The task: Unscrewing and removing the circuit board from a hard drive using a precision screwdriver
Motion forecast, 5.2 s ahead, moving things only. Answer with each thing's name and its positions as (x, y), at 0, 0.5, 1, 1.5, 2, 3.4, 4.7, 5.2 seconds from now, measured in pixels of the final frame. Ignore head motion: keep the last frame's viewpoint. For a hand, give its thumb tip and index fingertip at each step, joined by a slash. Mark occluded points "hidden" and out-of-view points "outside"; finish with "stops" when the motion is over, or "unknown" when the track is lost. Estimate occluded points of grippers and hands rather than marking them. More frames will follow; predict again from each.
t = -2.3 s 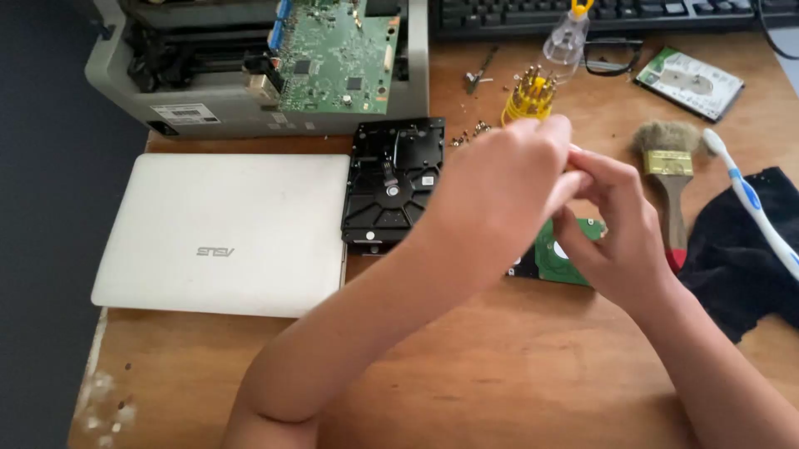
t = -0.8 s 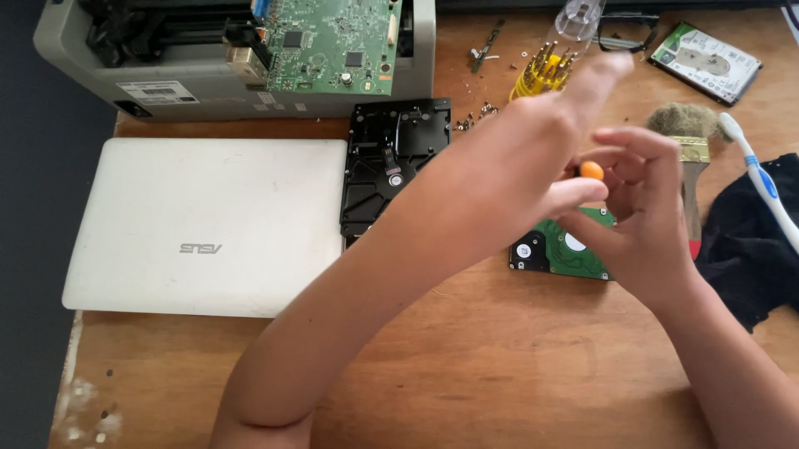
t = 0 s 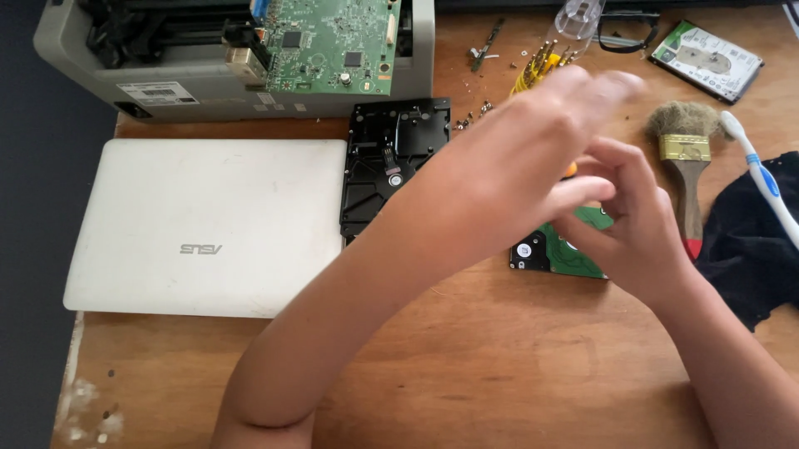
orange and black precision screwdriver: (571, 171) (582, 168) (583, 161) (566, 192) (572, 193) (543, 142) (589, 218) (577, 193)
left hand: (607, 191)/(638, 88) (590, 177)/(642, 79) (578, 168)/(638, 66) (490, 206)/(568, 116) (495, 263)/(516, 204) (581, 312)/(567, 258) (578, 318)/(569, 275) (568, 315)/(560, 271)
right hand: (554, 214)/(578, 151) (551, 220)/(564, 176) (545, 216)/(558, 186) (554, 223)/(573, 148) (558, 220)/(585, 173) (522, 153)/(548, 151) (559, 232)/(584, 231) (565, 227)/(580, 224)

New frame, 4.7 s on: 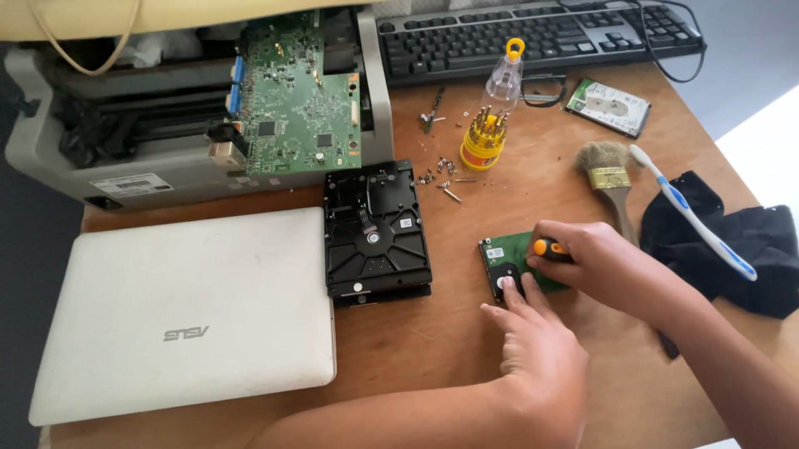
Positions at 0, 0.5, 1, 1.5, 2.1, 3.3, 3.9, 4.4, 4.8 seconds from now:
orange and black precision screwdriver: (552, 251) (537, 230) (528, 230) (552, 184) (567, 196) (555, 207) (561, 196) (556, 200) (555, 199)
right hand: (529, 266)/(550, 262) (533, 261)/(546, 256) (532, 263)/(537, 253) (538, 210)/(520, 192) (551, 229)/(591, 164) (542, 238)/(576, 178) (549, 213)/(580, 160) (543, 218)/(572, 163) (541, 218)/(570, 164)

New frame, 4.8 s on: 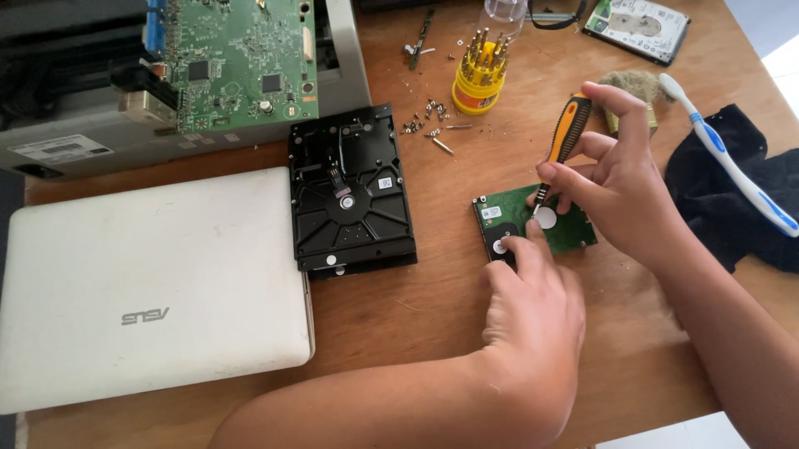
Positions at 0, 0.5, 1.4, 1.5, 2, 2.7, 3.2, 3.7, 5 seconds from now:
orange and black precision screwdriver: (561, 146) (583, 136) (576, 145) (577, 146) (577, 145) (568, 149) (568, 151) (563, 153) (607, 128)
left hand: (569, 307)/(551, 262) (559, 309)/(553, 258) (554, 305)/(547, 260) (554, 305)/(547, 260) (525, 288)/(514, 240) (472, 303)/(511, 235) (467, 302)/(510, 236) (462, 307)/(524, 222) (471, 268)/(505, 249)
right hand: (543, 171)/(582, 101) (561, 168)/(616, 90) (554, 177)/(606, 103) (554, 178)/(603, 102) (552, 169)/(597, 100) (541, 171)/(585, 100) (545, 173)/(581, 104) (543, 176)/(575, 105) (574, 158)/(645, 71)

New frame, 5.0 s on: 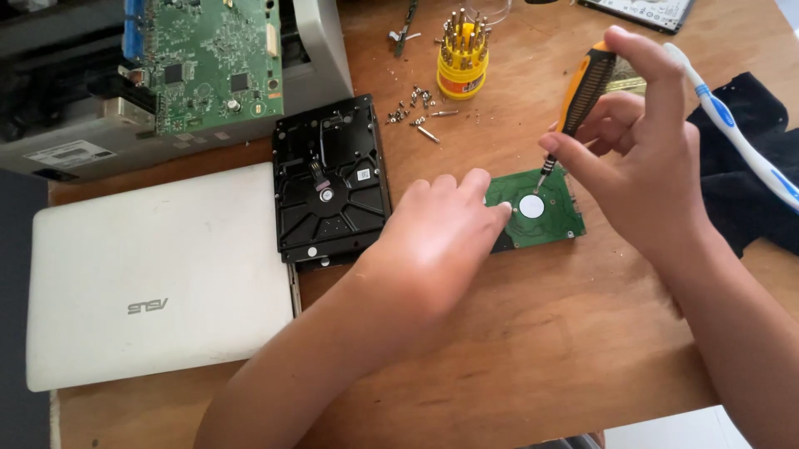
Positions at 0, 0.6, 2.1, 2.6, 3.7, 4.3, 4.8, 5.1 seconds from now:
orange and black precision screwdriver: (577, 107) (555, 125) (530, 151) (524, 145) (545, 155) (538, 170) (530, 159) (522, 176)
left hand: (450, 256)/(485, 237) (463, 264)/(498, 221) (551, 175)/(538, 96) (547, 168)/(547, 90) (569, 174)/(590, 94) (466, 222)/(527, 121) (473, 225)/(529, 114) (477, 227)/(524, 109)
right hand: (545, 140)/(612, 43) (522, 163)/(582, 63) (521, 187)/(549, 129) (519, 198)/(535, 145) (535, 203)/(543, 168) (559, 194)/(544, 133) (519, 204)/(547, 104) (534, 197)/(529, 131)

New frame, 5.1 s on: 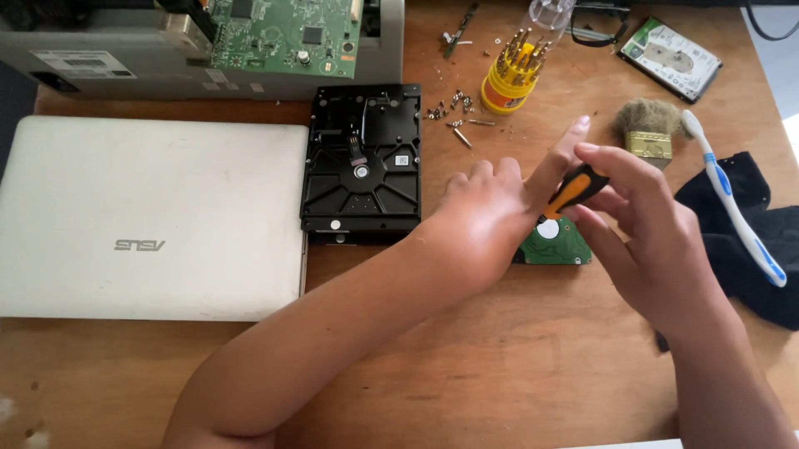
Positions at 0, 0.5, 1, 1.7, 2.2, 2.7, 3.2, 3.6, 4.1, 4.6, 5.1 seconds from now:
orange and black precision screwdriver: (571, 193) (579, 197) (587, 192) (576, 196) (574, 194) (567, 195) (590, 183) (638, 165) (585, 126) (534, 124) (552, 120)
left hand: (501, 235)/(579, 134) (514, 215)/(587, 120) (507, 221)/(585, 122) (561, 246)/(581, 164) (555, 179)/(580, 103) (556, 213)/(592, 124) (492, 243)/(511, 195) (531, 274)/(528, 231) stops
right hand: (575, 215)/(589, 153) (567, 215)/(590, 145) (601, 209)/(622, 123) (573, 211)/(574, 153) (573, 218)/(580, 150) (575, 210)/(577, 160) (592, 212)/(613, 153) (616, 186)/(683, 126) (546, 132)/(556, 129) (506, 133)/(518, 133) (531, 124)/(536, 126)

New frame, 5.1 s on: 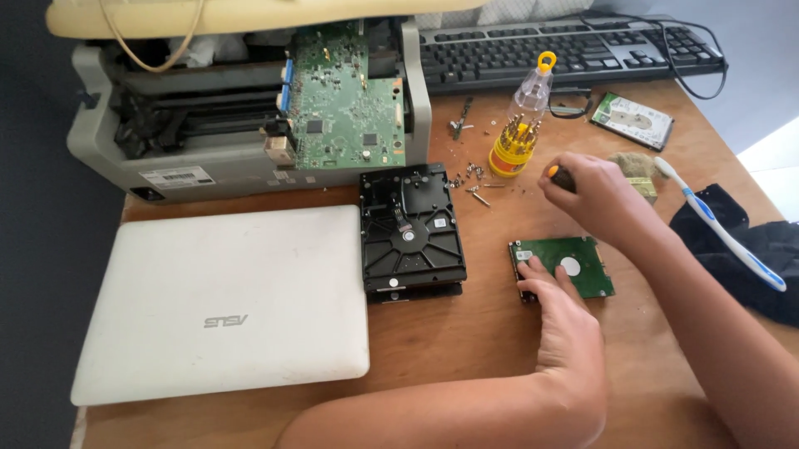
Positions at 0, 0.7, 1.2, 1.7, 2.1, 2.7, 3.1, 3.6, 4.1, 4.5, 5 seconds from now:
orange and black precision screwdriver: (561, 178) (590, 177) (615, 255) (612, 259) (609, 260) (613, 243) (612, 232) (598, 225) (602, 228) (605, 231) (649, 202)
left hand: (569, 312)/(557, 270) (574, 314)/(557, 273) (565, 313)/(558, 268) (566, 314)/(560, 268) (567, 312)/(559, 268) (570, 314)/(561, 268) (573, 314)/(562, 269) (573, 318)/(578, 276) (572, 313)/(575, 274) (575, 311)/(586, 275) (572, 307)/(570, 268)
right hand: (544, 183)/(548, 184) (559, 187)/(568, 198) (594, 270)/(604, 268) (597, 271)/(600, 269) (598, 274)/(597, 265) (589, 264)/(590, 265) (589, 260)/(588, 258) (591, 263)/(605, 259) (593, 261)/(601, 259) (589, 261)/(600, 261) (653, 222)/(660, 182)

